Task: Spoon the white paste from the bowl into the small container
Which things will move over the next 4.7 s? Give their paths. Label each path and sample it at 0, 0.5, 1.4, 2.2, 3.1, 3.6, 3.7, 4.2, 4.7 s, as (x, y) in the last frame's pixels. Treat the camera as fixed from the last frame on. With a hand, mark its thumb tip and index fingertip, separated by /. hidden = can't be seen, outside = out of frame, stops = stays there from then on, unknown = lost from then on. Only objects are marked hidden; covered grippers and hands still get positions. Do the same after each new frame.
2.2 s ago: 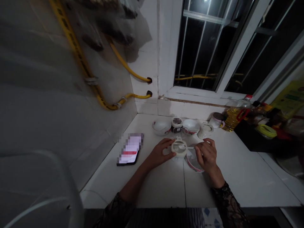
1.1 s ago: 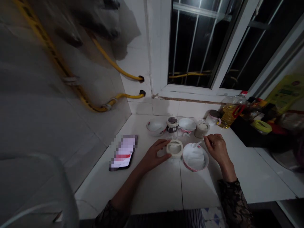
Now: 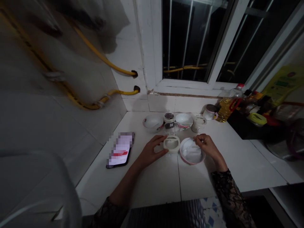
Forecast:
small white plastic spoon: (196, 141) (192, 136) (196, 140) (193, 141) (192, 146) (194, 142) (194, 140) (178, 144) (195, 140)
right hand: (193, 138)/(201, 145) (199, 129)/(201, 140) (199, 134)/(203, 142) (196, 136)/(203, 145) (192, 139)/(200, 146) (198, 134)/(204, 142) (198, 133)/(204, 142) (183, 142)/(183, 146) (197, 136)/(199, 144)

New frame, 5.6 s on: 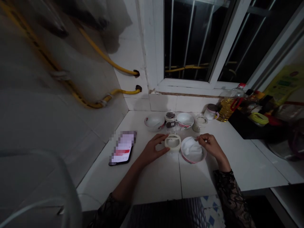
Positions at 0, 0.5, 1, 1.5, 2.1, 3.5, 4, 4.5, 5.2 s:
small white plastic spoon: (194, 143) (195, 138) (183, 142) (196, 142) (195, 143) (197, 138) (192, 147) (193, 146) (194, 136)
right hand: (196, 137)/(203, 146) (200, 130)/(203, 141) (189, 139)/(187, 143) (197, 138)/(205, 146) (197, 137)/(206, 143) (200, 134)/(202, 142) (192, 142)/(202, 148) (193, 140)/(203, 146) (201, 129)/(203, 141)

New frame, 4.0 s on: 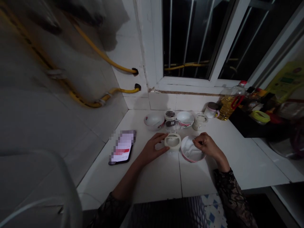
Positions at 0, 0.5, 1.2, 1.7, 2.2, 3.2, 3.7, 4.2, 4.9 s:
small white plastic spoon: (192, 146) (193, 145) (194, 134) (185, 138) (196, 145) (195, 141) (191, 146) (195, 140) (181, 140)
right hand: (192, 141)/(202, 147) (193, 139)/(203, 145) (201, 128)/(203, 139) (193, 136)/(192, 141) (195, 141)/(205, 147) (196, 138)/(207, 143) (191, 141)/(204, 146) (198, 134)/(208, 141) (187, 137)/(189, 145)

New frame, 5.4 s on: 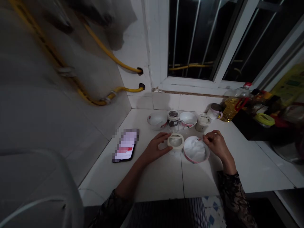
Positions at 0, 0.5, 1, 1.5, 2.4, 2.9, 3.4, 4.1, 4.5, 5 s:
small white plastic spoon: (200, 140) (195, 148) (198, 143) (187, 140) (195, 145) (198, 142) (191, 136) (204, 143) (199, 143) (193, 149)
right hand: (202, 136)/(207, 144) (194, 143)/(206, 148) (201, 136)/(212, 143) (194, 137)/(196, 145) (197, 140)/(204, 147) (201, 136)/(209, 143) (199, 134)/(200, 143) (207, 138)/(209, 146) (201, 138)/(203, 146) (196, 142)/(202, 151)

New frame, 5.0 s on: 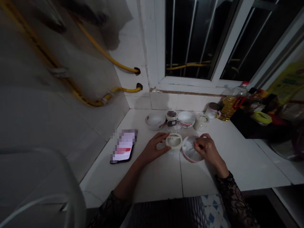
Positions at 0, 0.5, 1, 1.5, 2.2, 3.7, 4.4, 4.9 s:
small white plastic spoon: (192, 148) (197, 148) (199, 139) (191, 139) (192, 148) (197, 140) (194, 149) (199, 147)
right hand: (195, 142)/(201, 150) (200, 141)/(208, 149) (204, 134)/(211, 144) (197, 137)/(198, 145) (194, 142)/(201, 151) (200, 136)/(204, 145) (195, 145)/(206, 152) (202, 146)/(213, 152)

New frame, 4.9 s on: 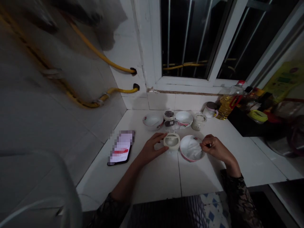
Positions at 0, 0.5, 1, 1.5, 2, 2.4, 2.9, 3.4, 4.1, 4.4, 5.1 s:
small white plastic spoon: (197, 146) (197, 145) (197, 139) (188, 139) (198, 145) (197, 144) (197, 146) (199, 145) (199, 143) (198, 147) (197, 137)
right hand: (199, 145)/(210, 151) (201, 140)/(210, 146) (203, 133)/(209, 143) (195, 137)/(196, 146) (203, 140)/(211, 148) (199, 137)/(204, 145) (202, 137)/(207, 145) (204, 136)/(208, 144) (204, 134)/(209, 143) (199, 139)/(207, 148) (203, 128)/(206, 141)

